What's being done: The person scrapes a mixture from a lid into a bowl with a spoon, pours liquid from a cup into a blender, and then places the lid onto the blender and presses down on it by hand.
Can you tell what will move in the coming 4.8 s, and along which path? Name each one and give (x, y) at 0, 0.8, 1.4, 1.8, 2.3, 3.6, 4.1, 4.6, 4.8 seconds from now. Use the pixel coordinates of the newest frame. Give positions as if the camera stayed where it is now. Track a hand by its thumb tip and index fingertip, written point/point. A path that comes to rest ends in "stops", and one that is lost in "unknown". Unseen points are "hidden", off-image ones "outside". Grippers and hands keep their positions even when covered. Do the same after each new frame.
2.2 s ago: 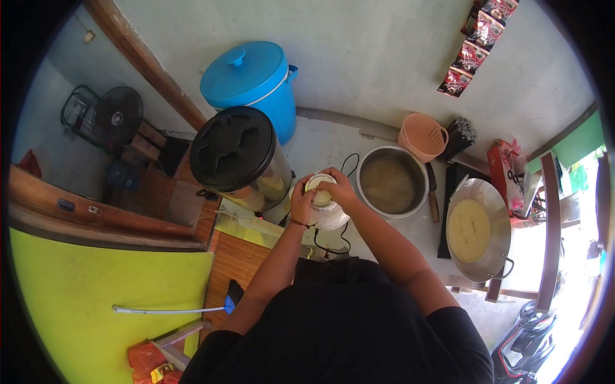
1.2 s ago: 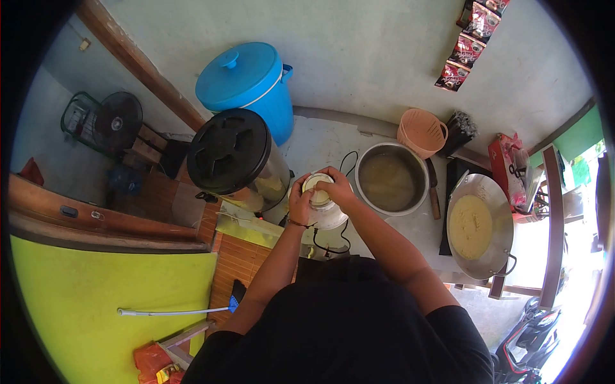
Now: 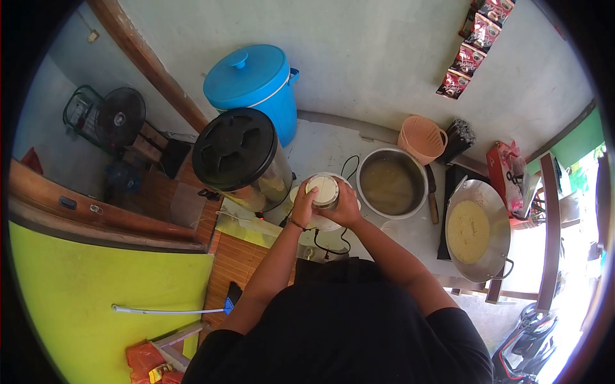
white electric chopper motor head: (323, 194) (317, 196) (317, 197) (314, 197) (324, 183) (350, 182) (354, 182) (360, 176) (361, 171)
white plastic inner chopper lid: hidden hidden hidden hidden (311, 215) (318, 201) (319, 200) stops
left hand: (315, 189)/(315, 178) (287, 182)/(310, 171) (289, 182)/(312, 173) (277, 197)/(296, 182) (272, 201)/(293, 184) (324, 235)/(325, 219) (324, 233)/(328, 220) (325, 226)/(328, 212) (322, 222)/(327, 208)
right hand: (317, 212)/(332, 177) (312, 206)/(309, 177) (314, 207)/(311, 178) (318, 207)/(311, 177) (330, 192)/(326, 158) (365, 189)/(365, 156) (367, 189)/(369, 157) (374, 184)/(377, 152) (376, 181)/(380, 149)

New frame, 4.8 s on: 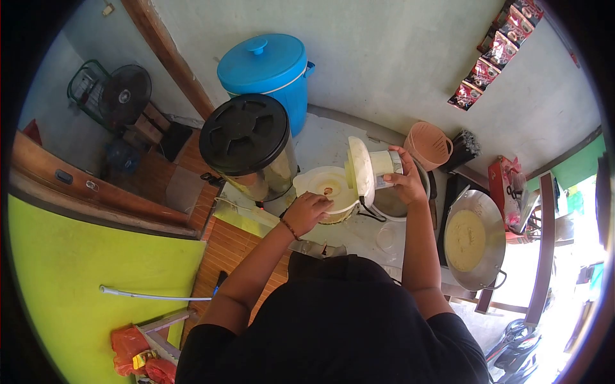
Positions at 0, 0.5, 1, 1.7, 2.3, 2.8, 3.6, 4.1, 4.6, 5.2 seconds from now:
white electric chopper motor head: (371, 169) (372, 169) (369, 170) (348, 180) (325, 193) (321, 192) (329, 190) stops
left hand: (326, 216)/(332, 203) (326, 216)/(332, 203) (329, 221)/(332, 207) (324, 226)/(328, 216) (304, 211)/(298, 200) (312, 211)/(301, 193) (319, 188)/(320, 172) stops
right hand: (385, 180)/(391, 149) (385, 180)/(392, 149) (383, 180)/(389, 149) (360, 187)/(364, 156) (330, 200)/(319, 172) (323, 203)/(318, 172) (331, 177)/(323, 168) stops

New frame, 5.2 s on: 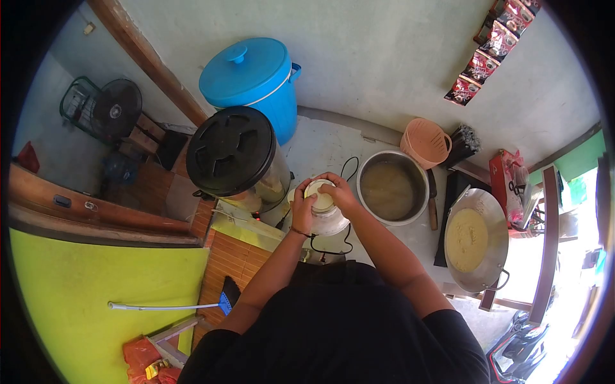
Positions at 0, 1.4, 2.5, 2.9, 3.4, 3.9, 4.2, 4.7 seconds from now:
left hand: (313, 195)/(310, 181) (311, 195)/(308, 179) (320, 212)/(306, 185) (320, 214)/(305, 185) (320, 214)/(304, 186) (308, 200)/(303, 187) (311, 195)/(305, 180) (311, 194)/(309, 183)
right hand: (321, 188)/(316, 182) (320, 189)/(316, 181) (326, 212)/(337, 183) (326, 212)/(337, 182) (325, 213)/(336, 183) (326, 213)/(341, 183) (316, 219)/(326, 187) (318, 216)/(323, 188)

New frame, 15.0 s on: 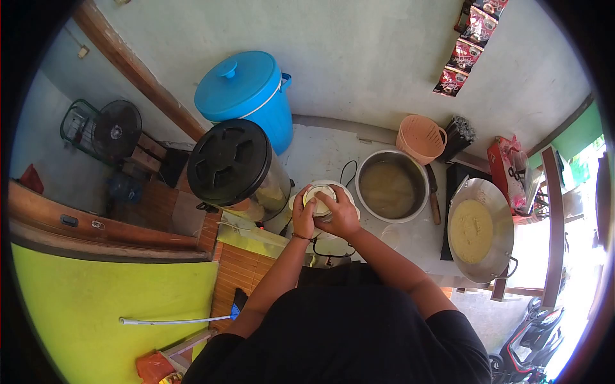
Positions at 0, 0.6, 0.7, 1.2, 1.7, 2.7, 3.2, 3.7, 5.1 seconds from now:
right hand: (317, 219)/(319, 194) (317, 219)/(319, 194) (317, 218)/(319, 195) (317, 219)/(317, 194) (317, 219)/(318, 195) (317, 220)/(322, 189) (318, 197)/(320, 182) (318, 192)/(317, 188) (317, 192)/(319, 188)

